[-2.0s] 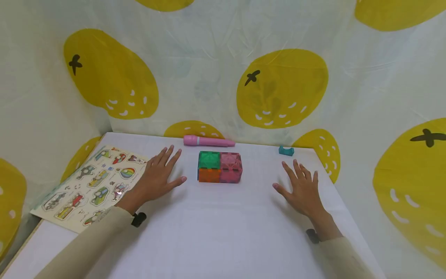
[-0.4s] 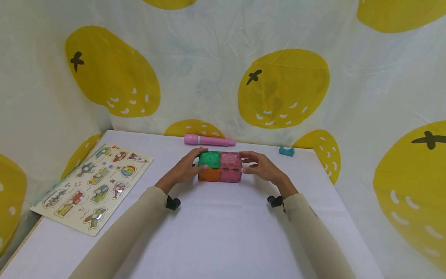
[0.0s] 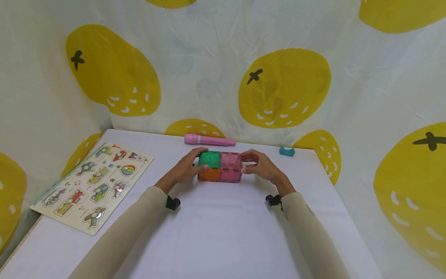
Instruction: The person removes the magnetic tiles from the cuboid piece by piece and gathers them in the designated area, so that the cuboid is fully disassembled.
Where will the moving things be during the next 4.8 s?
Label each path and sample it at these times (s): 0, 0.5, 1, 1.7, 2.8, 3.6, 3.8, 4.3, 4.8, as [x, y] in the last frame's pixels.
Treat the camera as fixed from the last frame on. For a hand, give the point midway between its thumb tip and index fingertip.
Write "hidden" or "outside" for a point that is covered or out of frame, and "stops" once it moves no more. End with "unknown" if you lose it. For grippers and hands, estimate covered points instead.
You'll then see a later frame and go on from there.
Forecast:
pink square magnetic tile: [241, 167] [242, 166] [242, 166] [242, 169] [259, 163] stops
right hand: [244, 163] [245, 163] [245, 163] [250, 165] [271, 161] [269, 162] [264, 160] [249, 161] [243, 161]

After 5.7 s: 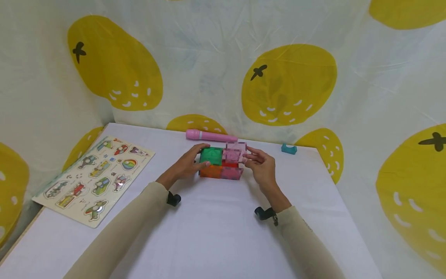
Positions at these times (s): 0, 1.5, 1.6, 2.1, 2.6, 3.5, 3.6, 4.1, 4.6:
pink square magnetic tile: [236, 152] [285, 160] stops
pink square magnetic tile: [231, 174] [231, 174] [231, 174] [231, 174] [231, 174] [231, 174] [232, 174] [243, 172] [273, 166]
right hand: [250, 153] [300, 161] [299, 161] [299, 162] [264, 164] [245, 174] [245, 174] [258, 168] [290, 166]

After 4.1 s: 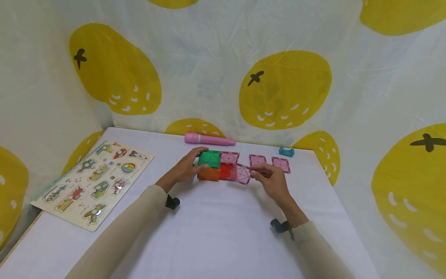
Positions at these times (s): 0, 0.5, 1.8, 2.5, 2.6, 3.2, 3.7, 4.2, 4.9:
pink square magnetic tile: [240, 174] [270, 168] [300, 163] [298, 165] stops
right hand: [256, 171] [288, 168] [316, 166] [317, 169] [318, 170] [317, 169] [302, 160] [260, 158] [237, 154]

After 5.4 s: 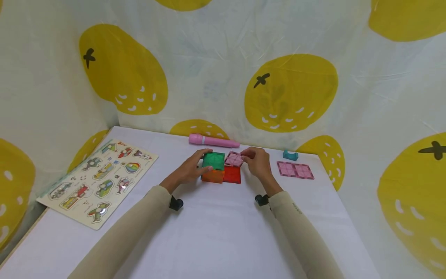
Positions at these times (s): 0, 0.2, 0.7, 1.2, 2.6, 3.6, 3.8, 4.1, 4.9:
pink square magnetic tile: [235, 160] [237, 158] [248, 159] [262, 173] [263, 187] [267, 189] stops
red square magnetic tile: [232, 174] [232, 174] [232, 174] [232, 174] [232, 174] [231, 173] [231, 173] [232, 173] [253, 175]
right hand: [246, 155] [250, 154] [263, 159] [277, 174] [262, 179] [232, 174] [232, 175] [234, 175] [256, 176]

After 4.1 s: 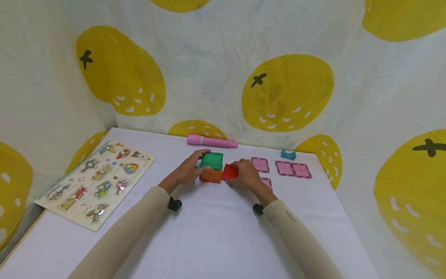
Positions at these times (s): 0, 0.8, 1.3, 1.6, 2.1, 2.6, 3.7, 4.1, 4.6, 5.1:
red square magnetic tile: [230, 172] [251, 174] [270, 177] [279, 182] [285, 184] [287, 180] [291, 188] stops
right hand: [233, 174] [254, 175] [274, 179] [282, 184] [287, 187] [291, 181] [274, 179] [247, 171] [226, 165] [225, 165]

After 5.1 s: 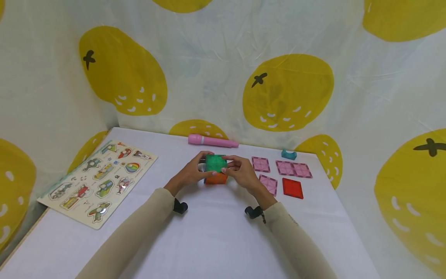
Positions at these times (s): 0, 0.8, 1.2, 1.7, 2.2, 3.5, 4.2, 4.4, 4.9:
green square magnetic tile: [216, 163] [219, 157] [231, 156] [261, 160] [289, 170] [320, 192] stops
right hand: [226, 164] [229, 157] [241, 157] [273, 161] [302, 171] [338, 194] [306, 176] [285, 173] [238, 175]

